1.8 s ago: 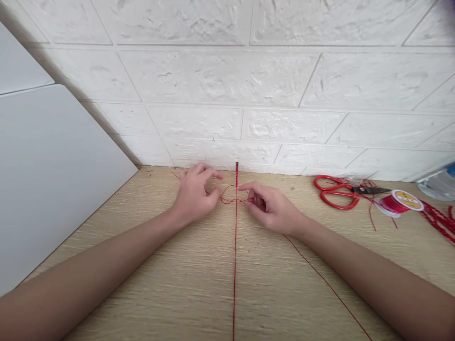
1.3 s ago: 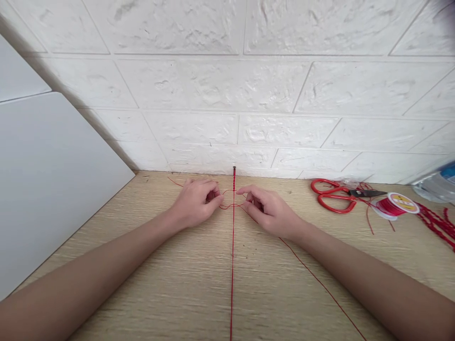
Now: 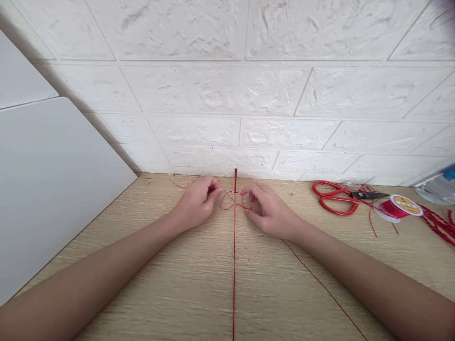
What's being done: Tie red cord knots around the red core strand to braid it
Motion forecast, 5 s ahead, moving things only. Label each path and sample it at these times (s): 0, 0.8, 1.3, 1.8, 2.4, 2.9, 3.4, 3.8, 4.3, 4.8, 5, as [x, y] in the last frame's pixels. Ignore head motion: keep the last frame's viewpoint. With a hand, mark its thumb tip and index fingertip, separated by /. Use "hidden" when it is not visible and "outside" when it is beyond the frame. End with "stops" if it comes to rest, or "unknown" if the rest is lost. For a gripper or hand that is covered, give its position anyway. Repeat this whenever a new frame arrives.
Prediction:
left hand: [221, 190]/[218, 194] [218, 183]/[213, 178] [215, 185]/[213, 179] [212, 189]/[214, 187] [228, 192]/[224, 195] [226, 210]/[211, 219] [213, 196]/[209, 203] [211, 200]/[205, 206] [226, 212]/[219, 213] [227, 211]/[218, 212] [230, 211]/[223, 213]
right hand: [249, 211]/[240, 197] [249, 209]/[240, 197] [246, 207]/[245, 207] [247, 207]/[246, 209] [248, 207]/[247, 210] [247, 206]/[247, 208] [247, 206]/[247, 208] [254, 210]/[253, 212] [250, 209]/[248, 211] [249, 208]/[253, 206] [247, 209]/[248, 209]

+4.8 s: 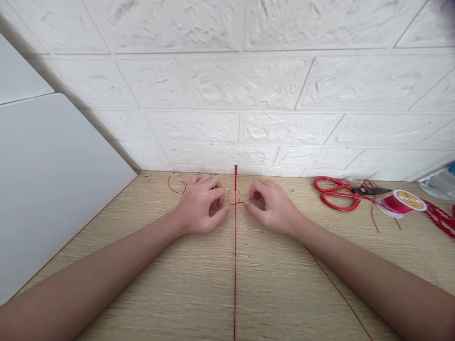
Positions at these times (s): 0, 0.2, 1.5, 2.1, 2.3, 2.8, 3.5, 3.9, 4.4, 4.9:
thin red knotting cord: [235, 203] [235, 202] [235, 200] [234, 195] [236, 194] [236, 191] stops
left hand: [227, 208]/[218, 209] [230, 207]/[223, 209] [229, 204]/[224, 208] [222, 197]/[215, 203] [228, 197]/[224, 195] [227, 192]/[221, 197] [226, 192]/[217, 201] [225, 192]/[218, 202] [223, 192]/[219, 202] [223, 191]/[213, 202]
right hand: [249, 205]/[254, 202] [247, 206]/[249, 206] [244, 203]/[246, 204] [251, 198]/[253, 200] [245, 200]/[243, 192] [248, 194]/[248, 195] [250, 192]/[254, 201] stops

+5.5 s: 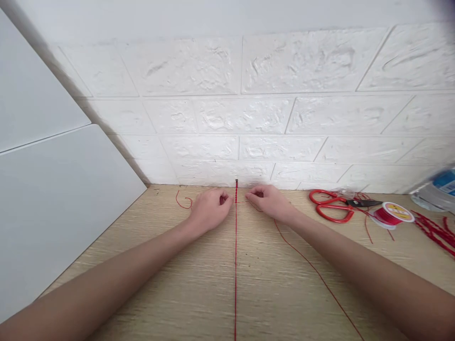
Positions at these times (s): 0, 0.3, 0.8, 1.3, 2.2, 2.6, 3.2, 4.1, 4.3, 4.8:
left hand: [232, 197]/[226, 205] [237, 197]/[233, 204] [236, 199]/[233, 207] [237, 197]/[233, 209] [240, 197]/[236, 203] [237, 195]/[236, 204] [238, 194]/[234, 207] stops
right hand: [248, 195]/[248, 203] [236, 190]/[241, 201] [236, 191]/[236, 199] [235, 190]/[237, 200] [236, 189]/[237, 198] [237, 187]/[237, 196] [237, 188]/[237, 196] [233, 194]/[244, 202] [234, 195]/[242, 202] [236, 195]/[240, 201]

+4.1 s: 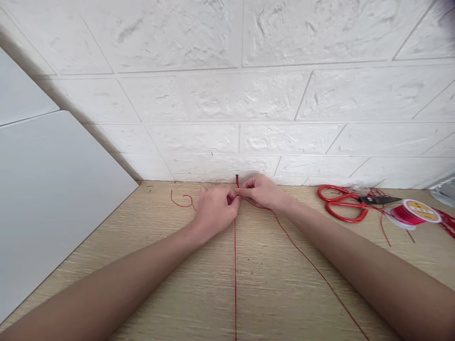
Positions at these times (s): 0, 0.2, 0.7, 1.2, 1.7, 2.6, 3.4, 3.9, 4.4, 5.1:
right hand: [232, 191]/[245, 200] [234, 192]/[243, 200] [236, 192]/[241, 199] [233, 190]/[245, 196] [234, 190]/[242, 197] [235, 190]/[242, 198] [237, 190]/[247, 198] [243, 197]/[247, 203] [243, 197]/[249, 203] [245, 203]/[245, 207]

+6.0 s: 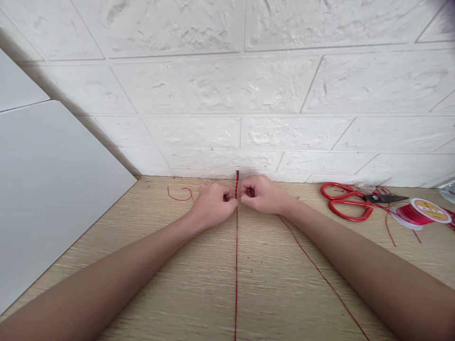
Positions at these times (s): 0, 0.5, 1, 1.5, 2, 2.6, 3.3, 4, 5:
left hand: [232, 202]/[228, 209] [237, 194]/[233, 204] [238, 196]/[235, 204] [239, 197]/[236, 205] [238, 196]/[238, 204] [234, 201]/[236, 205] [236, 200]/[230, 210] [240, 201]/[238, 203] unknown
right hand: [246, 199]/[249, 201] [236, 187]/[248, 198] [233, 190]/[241, 199] [235, 193]/[244, 201] [238, 193]/[247, 199] [240, 198]/[244, 203] [245, 198]/[252, 200] [244, 187]/[246, 194] [238, 184]/[249, 197]

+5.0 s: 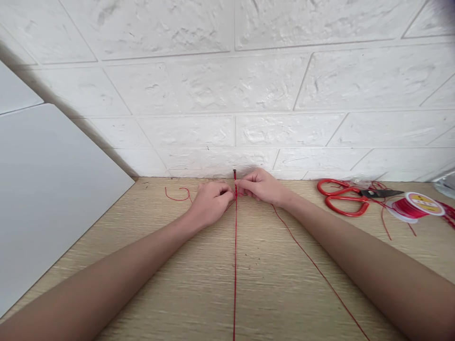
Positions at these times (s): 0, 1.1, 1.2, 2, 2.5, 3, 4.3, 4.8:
right hand: [235, 183]/[246, 196] [240, 191]/[243, 195] [241, 193]/[240, 196] [238, 199]/[238, 200] [240, 197]/[245, 197] [253, 182]/[255, 185] [323, 217]/[314, 206] [341, 207]/[352, 213]

